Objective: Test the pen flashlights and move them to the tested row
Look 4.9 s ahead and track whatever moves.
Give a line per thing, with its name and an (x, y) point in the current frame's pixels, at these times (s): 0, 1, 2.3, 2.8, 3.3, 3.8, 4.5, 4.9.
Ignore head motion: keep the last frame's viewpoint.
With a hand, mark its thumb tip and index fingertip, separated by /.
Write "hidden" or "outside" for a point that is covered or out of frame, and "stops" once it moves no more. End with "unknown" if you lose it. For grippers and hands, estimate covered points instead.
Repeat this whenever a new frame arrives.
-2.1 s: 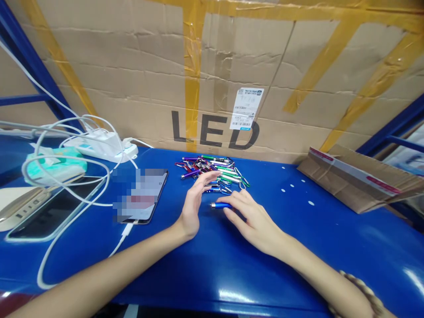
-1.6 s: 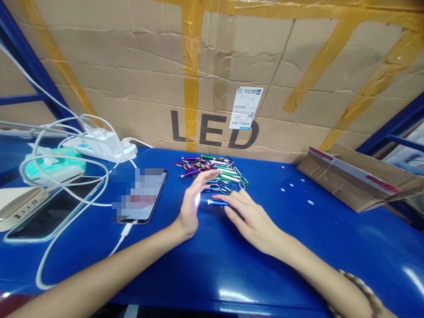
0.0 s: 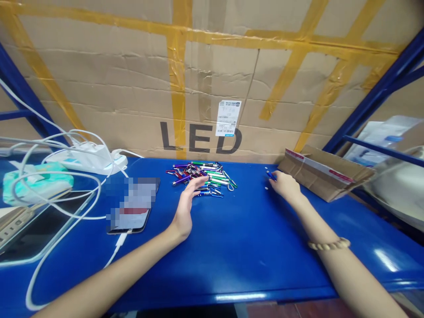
blue pen flashlight: hidden (205, 197) (215, 198) (212, 205) (213, 206) (213, 204) (210, 204) (210, 207)
left hand: (192, 183)/(209, 177) (197, 185)/(203, 185) (199, 187)/(211, 181) (192, 192)/(204, 172) (192, 189)/(207, 174) stops

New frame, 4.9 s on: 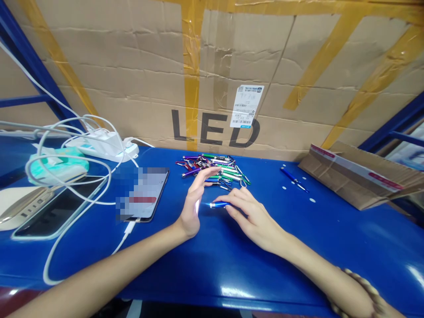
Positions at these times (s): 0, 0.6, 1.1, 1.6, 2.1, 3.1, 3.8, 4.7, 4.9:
blue pen flashlight: (221, 204) (221, 205) (222, 206) (221, 205) (222, 202) (222, 200) (253, 172) (284, 175) (284, 175)
left hand: (204, 184)/(220, 169) (204, 184)/(220, 169) (204, 183)/(220, 169) (205, 184)/(221, 170) (206, 184)/(220, 170) (206, 184)/(221, 170) (207, 184)/(222, 171) (214, 193)/(222, 194) (222, 189)/(228, 191)
right hand: (224, 205)/(213, 204) (224, 207)/(214, 205) (224, 207)/(214, 205) (223, 207)/(213, 205) (224, 204)/(213, 200) (227, 202)/(215, 199) (256, 176)/(252, 174) (228, 195)/(222, 183) (226, 194)/(217, 189)

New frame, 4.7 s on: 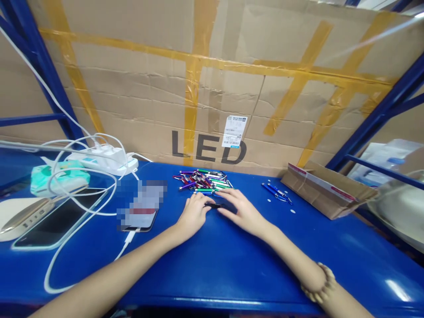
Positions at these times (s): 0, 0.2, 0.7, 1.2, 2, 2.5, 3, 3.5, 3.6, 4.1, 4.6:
black pen flashlight: (213, 205) (218, 204) (220, 205) (217, 210) (213, 217) (215, 217) (214, 215) (214, 216) (213, 216) (214, 218) (214, 221)
left hand: (209, 205)/(215, 205) (215, 201)/(221, 202) (214, 196)/(219, 200) (203, 197)/(219, 180) (202, 201)/(215, 179) stops
right hand: (221, 206)/(216, 195) (219, 204)/(211, 200) (218, 206)/(207, 202) (218, 213)/(208, 202) (213, 221)/(201, 213) (213, 221)/(204, 219) (216, 219)/(204, 214) (214, 221)/(203, 213) (214, 222)/(203, 214) (214, 223)/(204, 216) (215, 224)/(204, 219)

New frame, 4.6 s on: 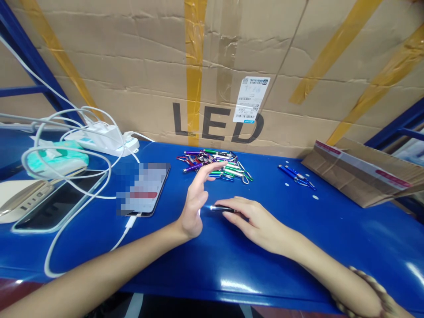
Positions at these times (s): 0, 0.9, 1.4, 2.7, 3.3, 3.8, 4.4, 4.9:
black pen flashlight: (222, 208) (222, 207) (221, 205) (222, 204) (312, 165) (307, 168) (301, 171) (301, 171)
blue pen flashlight: hidden hidden hidden hidden hidden (218, 186) (237, 193) (231, 189)
left hand: (210, 190)/(226, 164) (210, 190)/(226, 164) (210, 191)/(226, 164) (210, 189)/(225, 163) (215, 189)/(221, 179) (214, 185)/(220, 184) (228, 185)/(234, 185) (223, 184)/(233, 173)
right hand: (223, 212)/(211, 206) (222, 214)/(208, 203) (223, 213)/(208, 202) (223, 213)/(210, 198) (303, 163)/(306, 160) (274, 163)/(270, 159) (228, 192)/(215, 190) (230, 196)/(219, 177)

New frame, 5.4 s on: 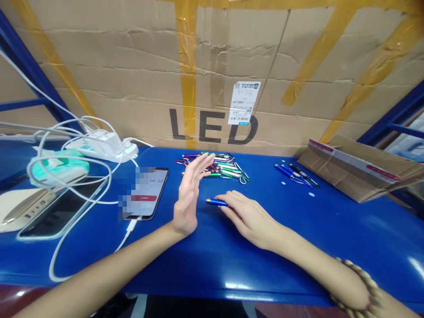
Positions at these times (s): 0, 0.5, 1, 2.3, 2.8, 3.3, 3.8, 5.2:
blue pen flashlight: (217, 202) (217, 202) (217, 206) (219, 211) (219, 205) (219, 203) (221, 199) (220, 202)
left hand: (199, 189)/(210, 155) (203, 191)/(218, 162) (204, 194)/(219, 164) stops
right hand: (221, 206)/(210, 202) (221, 208)/(211, 201) (219, 209)/(212, 206) (215, 217)/(212, 210) (216, 215)/(210, 204) (222, 205)/(213, 202) (224, 203)/(216, 199) (222, 207)/(214, 203)

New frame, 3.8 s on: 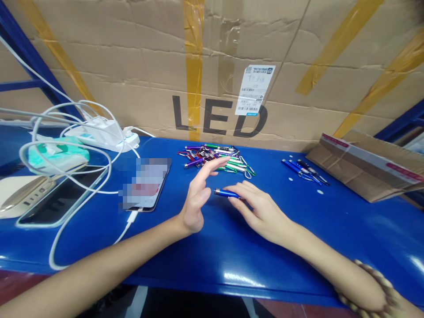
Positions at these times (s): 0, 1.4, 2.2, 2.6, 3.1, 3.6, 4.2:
blue pen flashlight: (227, 193) (225, 197) (223, 196) (225, 195) (263, 160) (296, 162) hidden
green pen flashlight: hidden hidden hidden hidden hidden (216, 167) (223, 179)
left hand: (212, 189)/(229, 158) (211, 189)/(229, 158) (213, 188)/(230, 157) (213, 188)/(230, 158) (209, 171)/(222, 158) (215, 182)/(215, 169) (212, 177)/(213, 179)
right hand: (229, 198)/(220, 193) (227, 201)/(219, 197) (226, 201)/(215, 194) (230, 199)/(218, 197) (265, 164)/(257, 160) (290, 162)/(288, 158) (233, 189)/(225, 173)

